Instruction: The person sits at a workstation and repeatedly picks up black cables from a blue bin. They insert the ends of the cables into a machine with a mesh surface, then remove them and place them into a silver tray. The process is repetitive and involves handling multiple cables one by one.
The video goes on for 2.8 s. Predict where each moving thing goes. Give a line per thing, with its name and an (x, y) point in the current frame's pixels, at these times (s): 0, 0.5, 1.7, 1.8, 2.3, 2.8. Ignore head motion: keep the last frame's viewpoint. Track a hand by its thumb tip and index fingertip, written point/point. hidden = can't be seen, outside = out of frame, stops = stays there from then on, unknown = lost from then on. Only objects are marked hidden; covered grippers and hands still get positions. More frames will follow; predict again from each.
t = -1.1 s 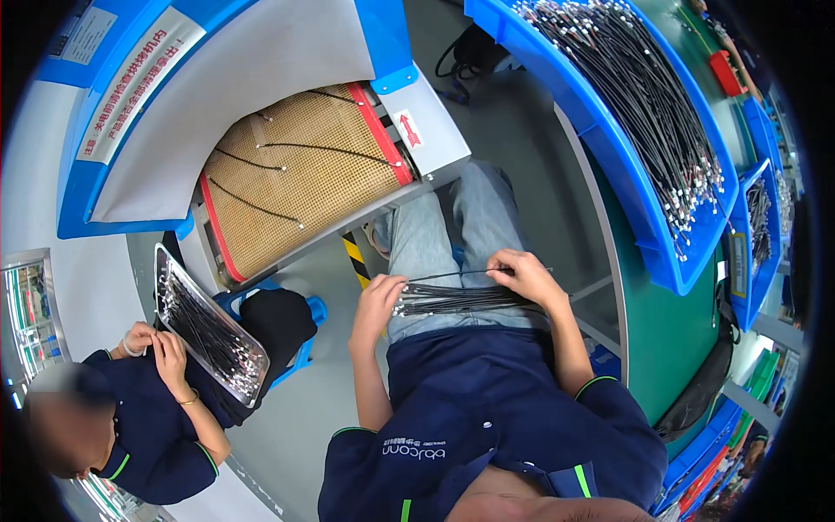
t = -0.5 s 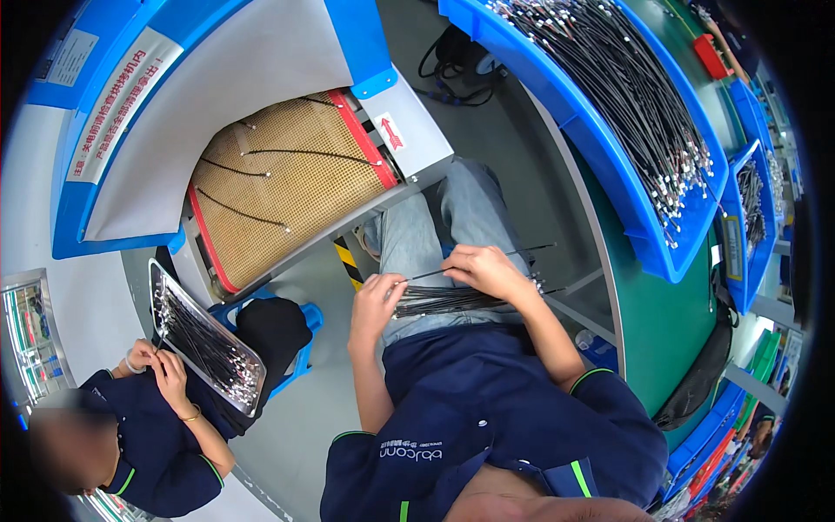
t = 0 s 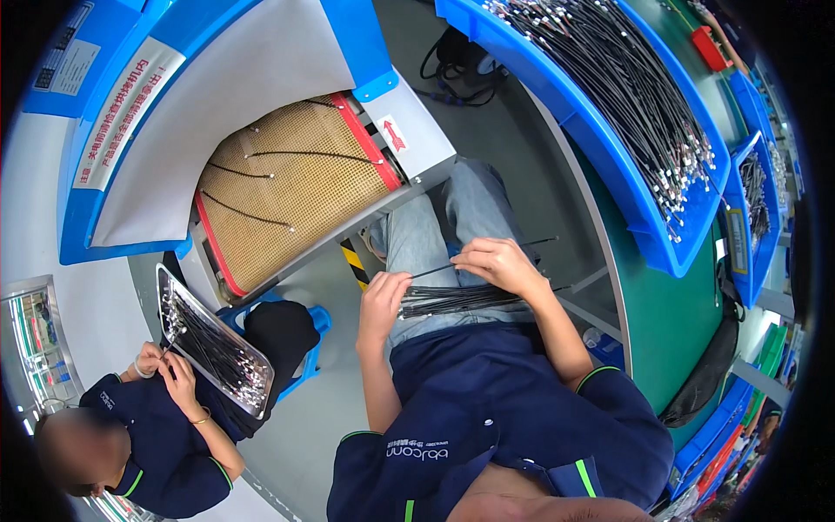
thin black cable with metal ends: (476, 257) (436, 251) (465, 267) (466, 264) (491, 255) (488, 251)
left hand: (410, 283)/(407, 276) (361, 279)/(359, 274) (394, 284)/(394, 280) (398, 282)/(397, 278) (421, 274)/(419, 268) (423, 274)/(420, 270)
right hand: (461, 268)/(459, 261) (496, 249)/(493, 240) (524, 265)/(522, 259) (515, 262)/(513, 255) (455, 269)/(453, 260) (460, 266)/(453, 261)

